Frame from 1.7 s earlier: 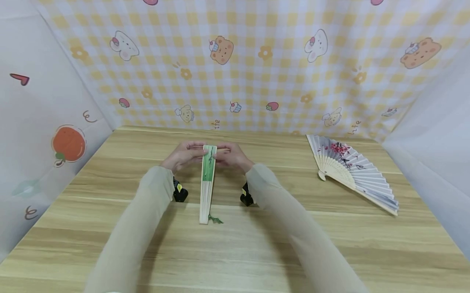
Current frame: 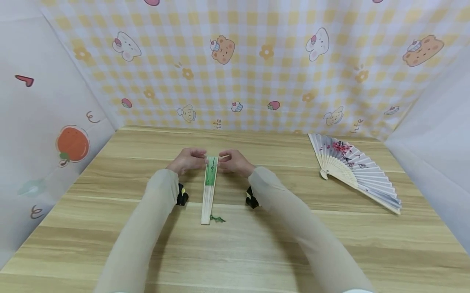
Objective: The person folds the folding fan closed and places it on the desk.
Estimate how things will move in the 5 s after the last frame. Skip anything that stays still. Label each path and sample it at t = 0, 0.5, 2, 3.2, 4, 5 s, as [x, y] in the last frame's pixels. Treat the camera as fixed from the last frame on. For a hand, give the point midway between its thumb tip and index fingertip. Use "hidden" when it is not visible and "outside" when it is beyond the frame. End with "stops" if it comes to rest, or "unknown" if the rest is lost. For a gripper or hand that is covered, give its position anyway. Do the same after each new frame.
left hand: [204, 157] [210, 149] [321, 167] [327, 173] [325, 177] [321, 181]
right hand: [215, 160] [232, 162] [361, 181] [396, 203] [399, 206] [394, 209]

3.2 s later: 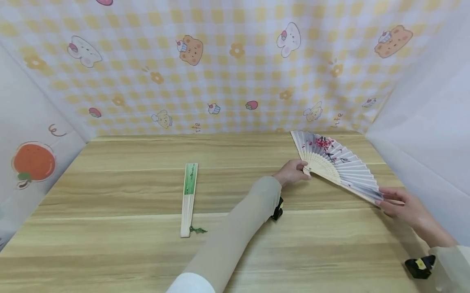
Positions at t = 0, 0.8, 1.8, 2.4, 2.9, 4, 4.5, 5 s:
white folding fan with red blossoms: [332, 164] [333, 166] [329, 170] [321, 170] [311, 170] [291, 172] [284, 174] [278, 176]
left hand: [309, 172] [307, 176] [303, 180] [296, 184] [287, 184] [267, 190] [263, 196] [261, 202]
right hand: [378, 198] [381, 200] [376, 203] [372, 203] [361, 201] [342, 198] [337, 197] [332, 197]

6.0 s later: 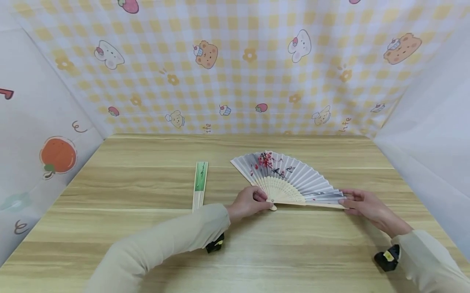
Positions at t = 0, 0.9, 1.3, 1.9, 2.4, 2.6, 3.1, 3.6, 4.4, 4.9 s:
left hand: [267, 204] [245, 160] [244, 157] [241, 159] [240, 160] [240, 159] [240, 159] [242, 160] [238, 162] [237, 167]
right hand: [339, 198] [338, 200] [337, 200] [337, 199] [337, 199] [337, 199] [338, 198] [342, 197] [343, 196] [347, 192]

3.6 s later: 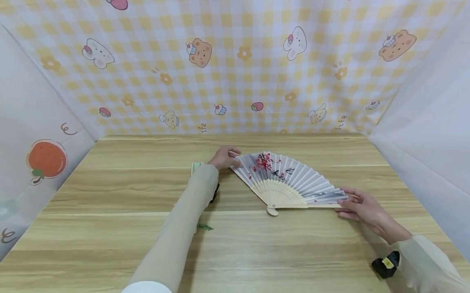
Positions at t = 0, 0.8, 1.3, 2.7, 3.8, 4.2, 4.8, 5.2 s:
white folding fan with red blossoms: [281, 180] [281, 179] [284, 176] [284, 164] [256, 143] [251, 143] [250, 145] [250, 148]
left hand: [238, 160] [235, 162] [234, 167] [227, 166] [194, 141] [188, 138] stops
right hand: [341, 196] [341, 195] [345, 191] [352, 180] [323, 158] [315, 154] [314, 151] [313, 149]

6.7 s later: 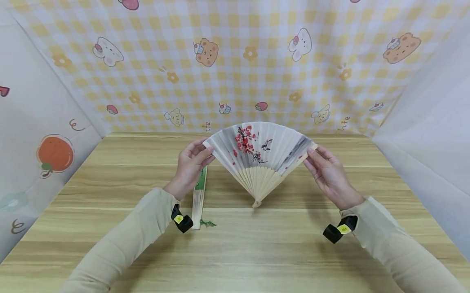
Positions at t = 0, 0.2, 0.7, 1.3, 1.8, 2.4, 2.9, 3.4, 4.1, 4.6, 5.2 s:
white folding fan with red blossoms: [258, 163] [259, 164] [260, 167] [260, 173] [261, 177] [263, 181] [262, 184] [262, 187] [262, 190] stops
left hand: [207, 144] [209, 145] [212, 145] [220, 147] [224, 149] [232, 150] [235, 151] [239, 152] [245, 153] [246, 153] [250, 157]
right hand: [308, 148] [308, 148] [304, 148] [300, 150] [296, 151] [292, 153] [288, 154] [285, 156] [282, 159] stops

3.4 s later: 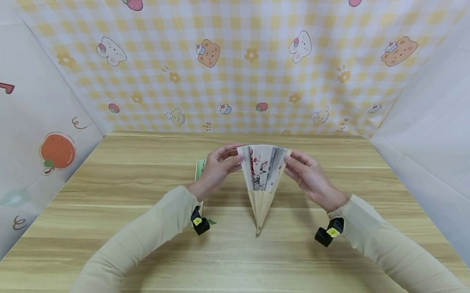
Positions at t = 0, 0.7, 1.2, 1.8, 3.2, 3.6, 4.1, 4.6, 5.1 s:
white folding fan with red blossoms: [262, 186] [262, 189] [262, 190] [262, 191] [260, 196] [259, 197] [260, 199] stops
left hand: [240, 152] [245, 152] [247, 153] [251, 156] [258, 159] stops
right hand: [285, 156] [282, 159] [281, 160] [279, 160] [274, 165] [274, 165] [275, 166] [274, 165] [270, 163]

